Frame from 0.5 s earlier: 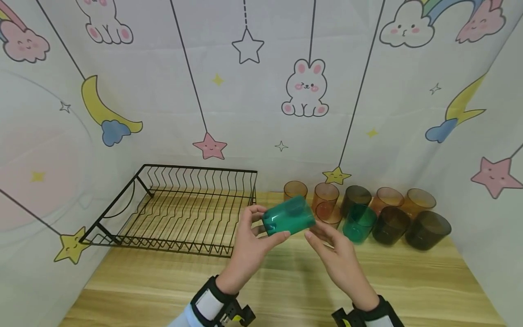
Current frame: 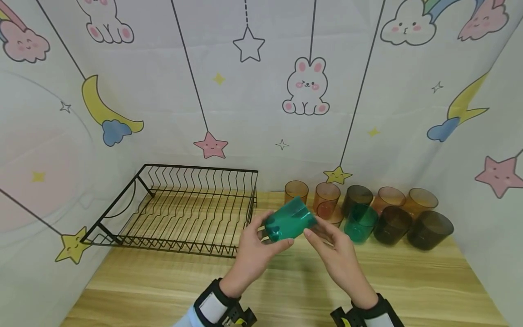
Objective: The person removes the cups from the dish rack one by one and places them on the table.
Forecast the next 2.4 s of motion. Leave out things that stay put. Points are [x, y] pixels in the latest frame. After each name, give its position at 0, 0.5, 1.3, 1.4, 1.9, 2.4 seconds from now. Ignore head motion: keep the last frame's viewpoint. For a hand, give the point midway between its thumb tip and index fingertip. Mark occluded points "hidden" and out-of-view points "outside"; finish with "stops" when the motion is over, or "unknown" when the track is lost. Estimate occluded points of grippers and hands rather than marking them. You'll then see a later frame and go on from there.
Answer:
left hand: [277, 222] [283, 229] [285, 234] [285, 233] [274, 230] [276, 239]
right hand: [304, 221] [302, 220] [291, 226] [291, 226] [292, 220] [291, 216]

